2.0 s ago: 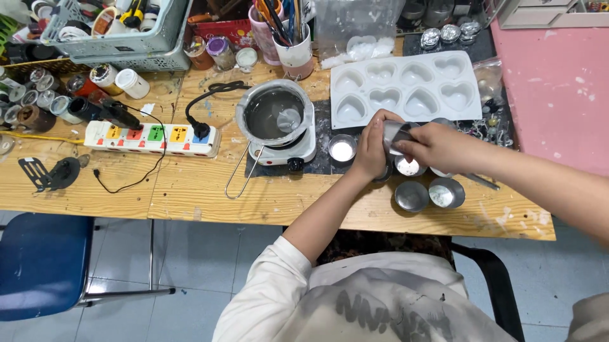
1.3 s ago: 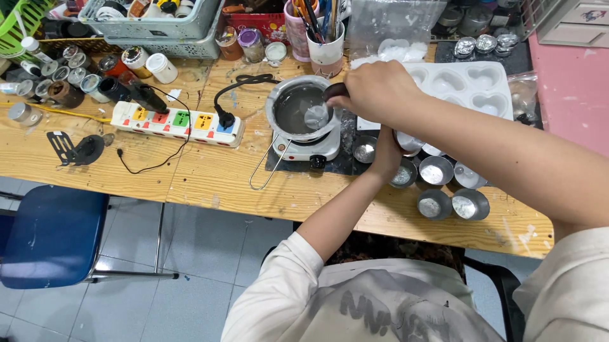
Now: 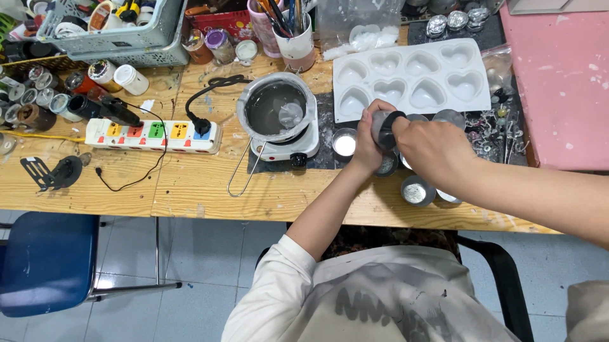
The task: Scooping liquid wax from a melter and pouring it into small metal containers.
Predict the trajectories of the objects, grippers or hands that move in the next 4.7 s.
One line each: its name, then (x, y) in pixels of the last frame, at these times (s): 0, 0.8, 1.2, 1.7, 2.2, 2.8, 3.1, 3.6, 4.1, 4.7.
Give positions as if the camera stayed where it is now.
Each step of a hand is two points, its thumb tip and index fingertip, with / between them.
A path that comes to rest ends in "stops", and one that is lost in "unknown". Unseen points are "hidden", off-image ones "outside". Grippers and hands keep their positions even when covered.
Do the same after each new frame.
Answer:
small metal cup: (384, 129) (389, 127) (387, 118) (386, 120) (388, 112) (392, 126) (395, 136) (395, 132) (385, 126) (387, 121)
metal spoon: (397, 123) (394, 123) (399, 121) (313, 91) (377, 78) (399, 125) (406, 128) (404, 124) (393, 125) (308, 91)
left hand: (365, 109)/(394, 115) (377, 103)/(400, 114) (365, 99)/(390, 111) (359, 98)/(381, 112) (363, 97)/(396, 94) (371, 104)/(399, 119) (375, 121)/(400, 120) (375, 112)/(402, 119) (360, 106)/(390, 114) (361, 103)/(383, 109)
right hand: (415, 141)/(417, 136) (411, 143)/(408, 140) (397, 130)/(407, 143) (307, 94)/(330, 88) (391, 82)/(398, 71) (426, 135)/(429, 130) (424, 151)/(421, 141) (419, 146)/(414, 141) (389, 138)/(399, 143) (307, 95)/(326, 95)

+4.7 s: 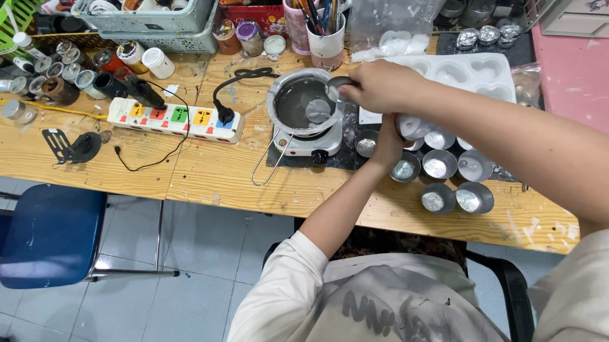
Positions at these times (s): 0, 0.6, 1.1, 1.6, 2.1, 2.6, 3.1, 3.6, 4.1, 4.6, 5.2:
small metal cup: (412, 126) (413, 124) (415, 127) (417, 136) (414, 137) (419, 137) (419, 137) (412, 133) (412, 130) (416, 130) (418, 131)
metal spoon: (341, 87) (435, 103) (423, 120) (426, 128) (428, 128) (429, 128) (433, 131) (430, 120) (446, 120) (455, 119) (428, 127)
left hand: (388, 106)/(409, 114) (389, 103)/(421, 112) (400, 107)/(423, 110) (406, 117)/(421, 128) (407, 113)/(423, 131) (404, 122)/(421, 122) (407, 119)/(428, 128) (396, 109)/(422, 122) (394, 106)/(420, 118) (399, 106)/(421, 119) (404, 108)/(422, 127)
right hand: (341, 91)/(357, 94) (460, 108)/(474, 103) (458, 127)/(459, 122) (452, 136)/(451, 129) (445, 141)/(446, 139) (448, 135)/(446, 130) (437, 133)/(445, 140) (438, 128)/(447, 129) (443, 129)/(467, 131) (432, 139)/(484, 123) (432, 145)/(431, 127)

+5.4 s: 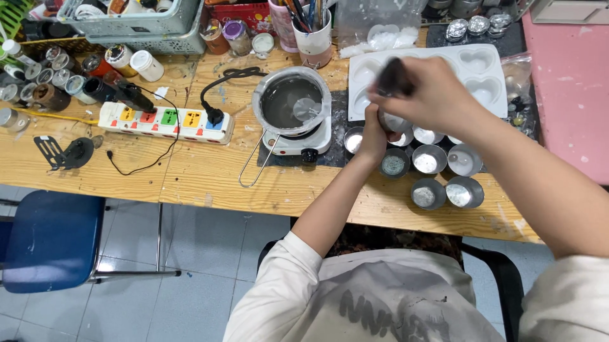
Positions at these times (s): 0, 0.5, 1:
metal spoon: (395, 79) (318, 63) (411, 107)
right hand: (373, 104)/(384, 92) (323, 78)/(327, 57) (445, 118)/(446, 115)

